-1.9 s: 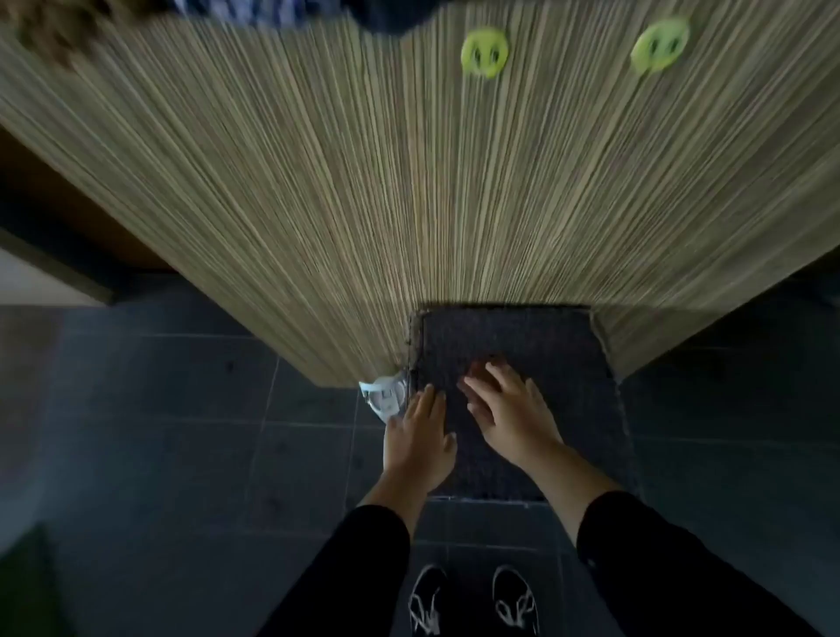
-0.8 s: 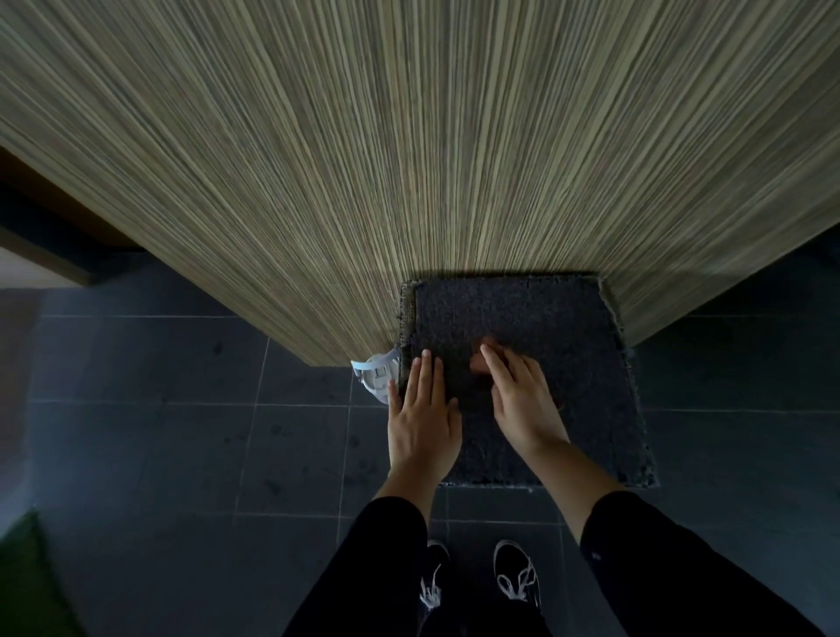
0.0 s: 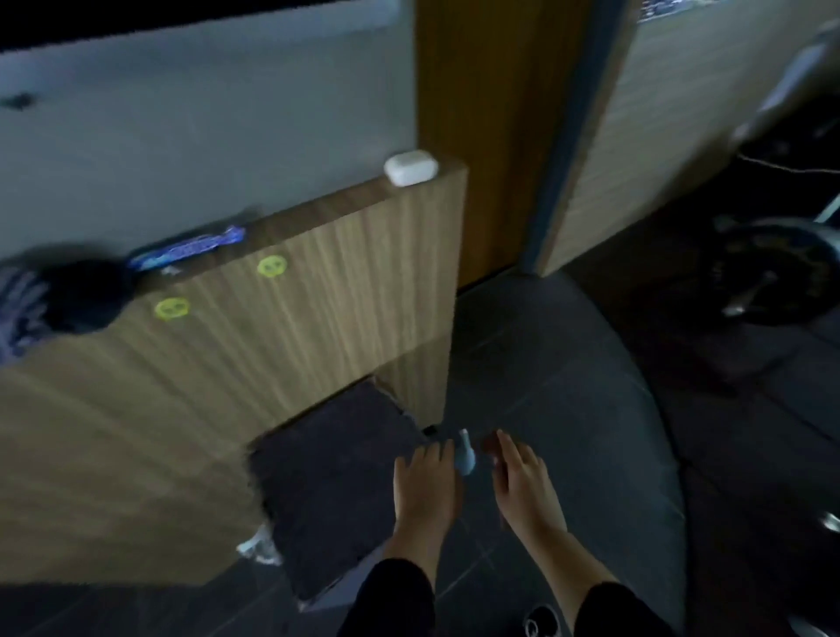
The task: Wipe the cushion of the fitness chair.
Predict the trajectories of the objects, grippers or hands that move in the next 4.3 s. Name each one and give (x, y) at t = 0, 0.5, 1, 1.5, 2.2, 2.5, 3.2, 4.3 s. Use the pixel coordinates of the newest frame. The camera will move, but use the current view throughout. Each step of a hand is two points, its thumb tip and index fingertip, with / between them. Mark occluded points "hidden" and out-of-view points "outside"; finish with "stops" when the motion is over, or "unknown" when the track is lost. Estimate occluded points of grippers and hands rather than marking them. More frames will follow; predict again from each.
small brown cloth: (492, 447) (751, 456) outside outside outside outside outside outside
left hand: (457, 461)/(449, 443) (723, 448)/(711, 419) outside outside outside outside outside outside
right hand: (497, 461)/(501, 429) (751, 470)/(761, 442) outside outside outside outside outside unknown

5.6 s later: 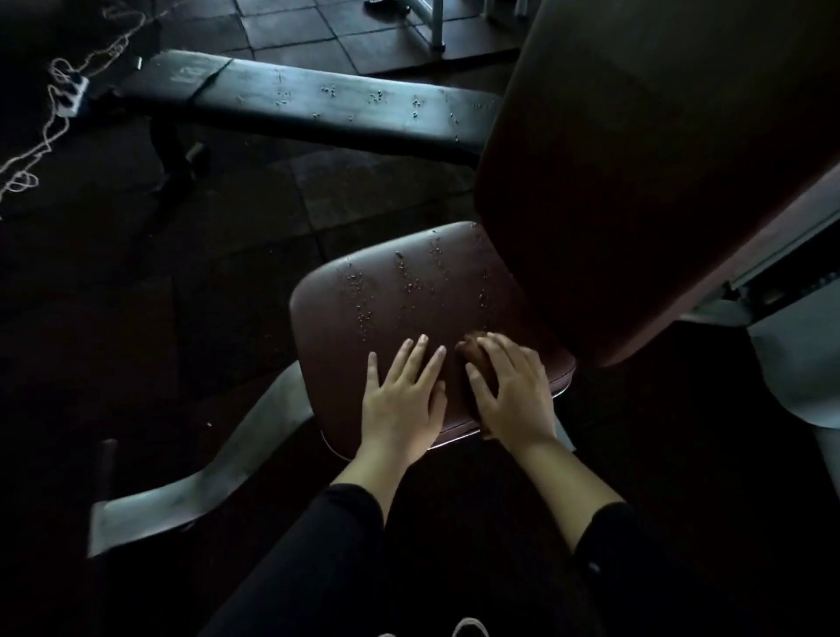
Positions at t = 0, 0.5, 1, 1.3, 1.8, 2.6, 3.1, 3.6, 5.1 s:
small brown cloth: (474, 357) (446, 313) (453, 335) (487, 299) (455, 296) (428, 323) (389, 376) (375, 388) (461, 268)
left hand: (442, 384)/(439, 344) (424, 364)/(414, 319) (423, 362)/(414, 320) (423, 363)/(412, 322) (421, 364)/(412, 329) (333, 364)/(327, 327) (322, 365)/(317, 330) (316, 369)/(303, 333) (446, 318)/(432, 288)
right hand: (473, 366)/(483, 337) (447, 327)/(438, 299) (448, 357)/(445, 330) (494, 315)/(494, 286) (459, 309)/(455, 280) (419, 346)/(420, 318) (405, 397)/(392, 364) (394, 410)/(377, 377) (454, 294)/(448, 265)

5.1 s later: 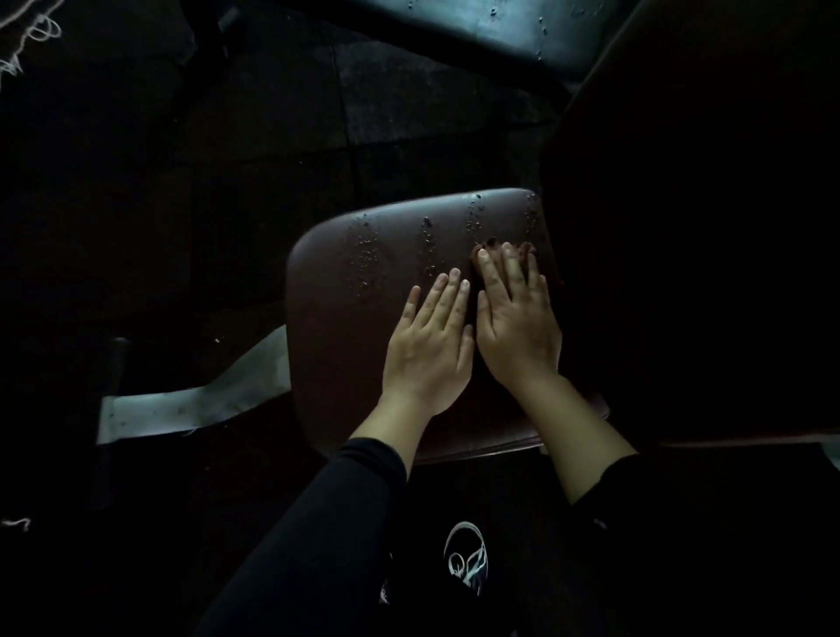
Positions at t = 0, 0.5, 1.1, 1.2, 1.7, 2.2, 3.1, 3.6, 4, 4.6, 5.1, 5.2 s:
small brown cloth: (501, 260) (514, 211) (501, 214) (486, 209) (460, 219) (381, 251) (413, 242) (366, 313) (345, 285) (290, 288) (347, 220) (354, 244)
left hand: (467, 325)/(459, 277) (465, 324)/(456, 283) (464, 324)/(458, 292) (461, 324)/(461, 298) (325, 307)/(282, 277) (316, 307)/(280, 274) (314, 307)/(280, 274) (298, 334)/(280, 308) (287, 333)/(285, 311) (281, 329)/(287, 301) (297, 311)/(277, 290) (295, 314)/(278, 291)
right hand: (484, 292)/(485, 250) (493, 235)/(516, 196) (480, 244)/(492, 199) (474, 237)/(475, 195) (472, 240)/(465, 201) (390, 267)/(388, 231) (416, 262)/(413, 225) (391, 333)/(364, 310) (369, 299)/(348, 275) (295, 315)/(283, 289) (353, 229)/(347, 205) (361, 261)/(354, 230)

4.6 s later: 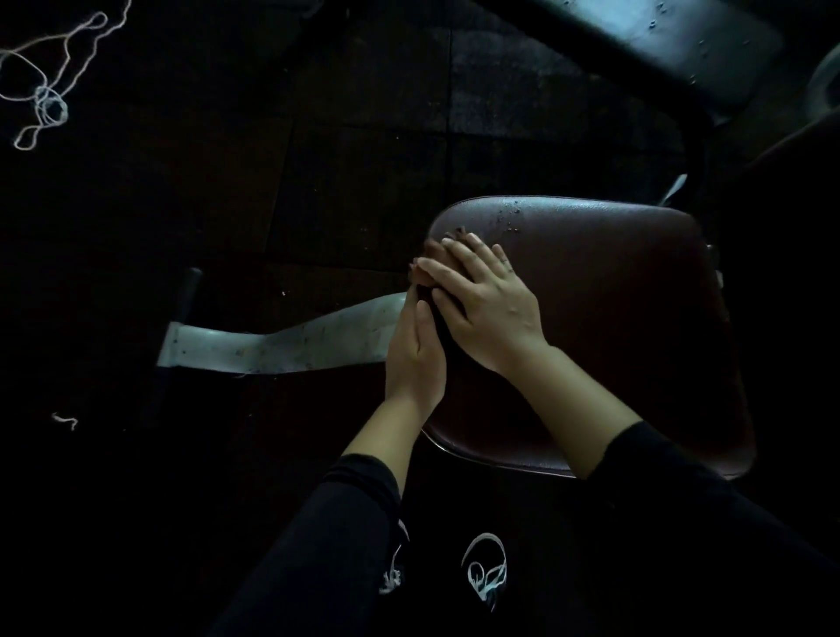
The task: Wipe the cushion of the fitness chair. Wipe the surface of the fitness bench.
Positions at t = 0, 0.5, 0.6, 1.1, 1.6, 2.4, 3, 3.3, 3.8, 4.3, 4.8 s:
small brown cloth: (438, 259) (503, 203) (508, 229) (513, 192) (438, 199) (423, 247) (466, 286) (467, 290) (490, 325) (473, 342) (145, 532)
left hand: (425, 299)/(424, 271) (438, 283)/(414, 257) (435, 286)/(415, 259) (435, 289)/(414, 258) (434, 286)/(418, 258) (435, 332)/(425, 300) (422, 328)/(398, 296) (413, 343)/(391, 310) (449, 342)/(432, 298) (435, 365)/(411, 322) (2, 612)/(10, 520)
right hand: (440, 287)/(426, 258) (510, 213)/(504, 188) (513, 247)/(509, 214) (518, 193)/(514, 176) (444, 193)/(436, 183) (436, 263)/(418, 231) (467, 316)/(465, 275) (483, 329)/(472, 278) (468, 356)/(488, 312) (473, 366)/(476, 327) (121, 561)/(136, 473)

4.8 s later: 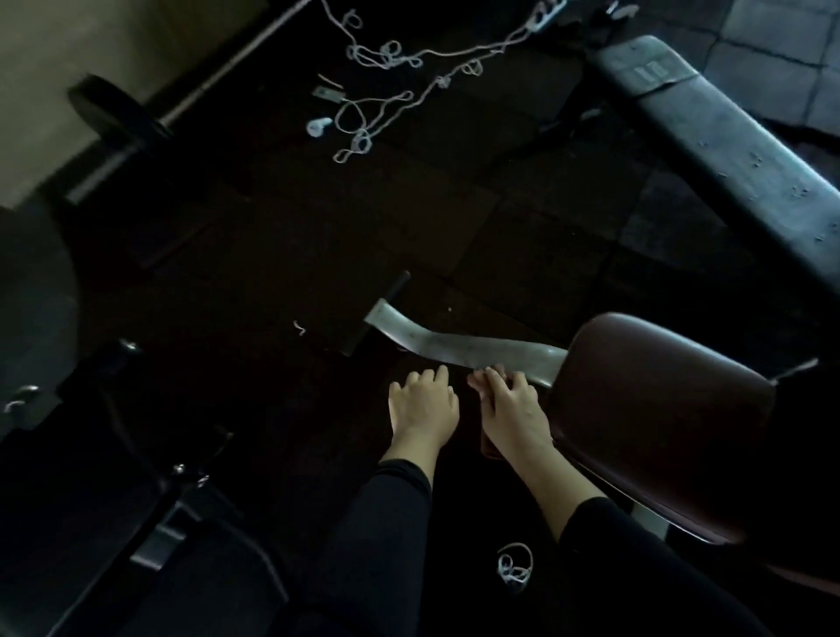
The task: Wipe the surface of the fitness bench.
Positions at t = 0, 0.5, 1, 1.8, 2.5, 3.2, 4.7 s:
small brown cloth: (484, 385) (294, 325) (242, 205) (224, 49) outside outside outside
left hand: (450, 385)/(439, 363) (269, 337)/(264, 319) (218, 217)/(216, 218) (200, 50)/(206, 49) outside outside outside
right hand: (482, 388)/(482, 367) (285, 325)/(291, 310) (235, 203)/(241, 195) (217, 46)/(236, 40) outside (610, 2)/outside outside

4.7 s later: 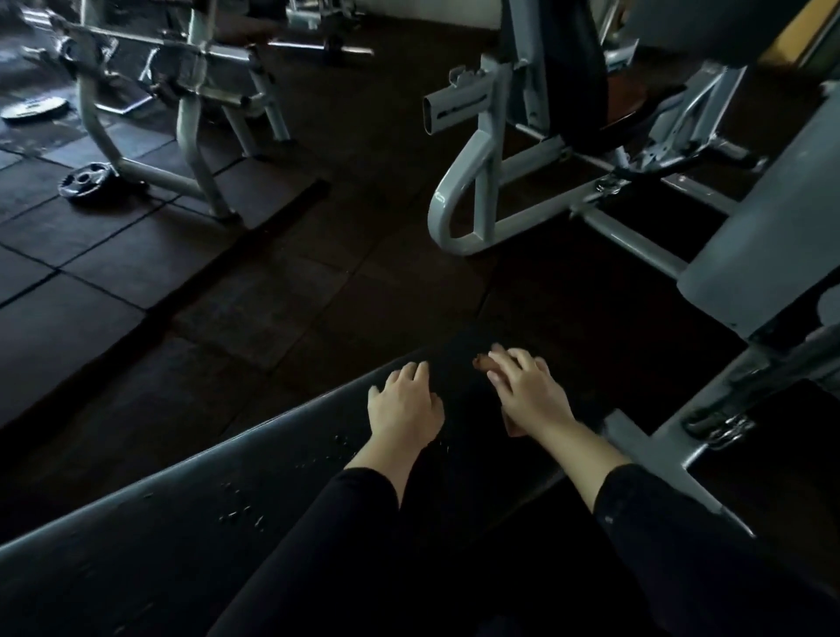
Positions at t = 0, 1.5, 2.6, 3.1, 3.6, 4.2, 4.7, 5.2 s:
small brown cloth: (490, 366) (486, 343) (496, 329) (541, 386) (524, 442) (534, 442) (521, 440) (464, 408)
right hand: (494, 371)/(495, 345) (488, 351)/(478, 333) (499, 330)/(491, 314) (550, 393)/(541, 369) (535, 457)/(517, 432) (544, 459)/(527, 433) (530, 456)/(511, 432) (471, 417)/(459, 393)

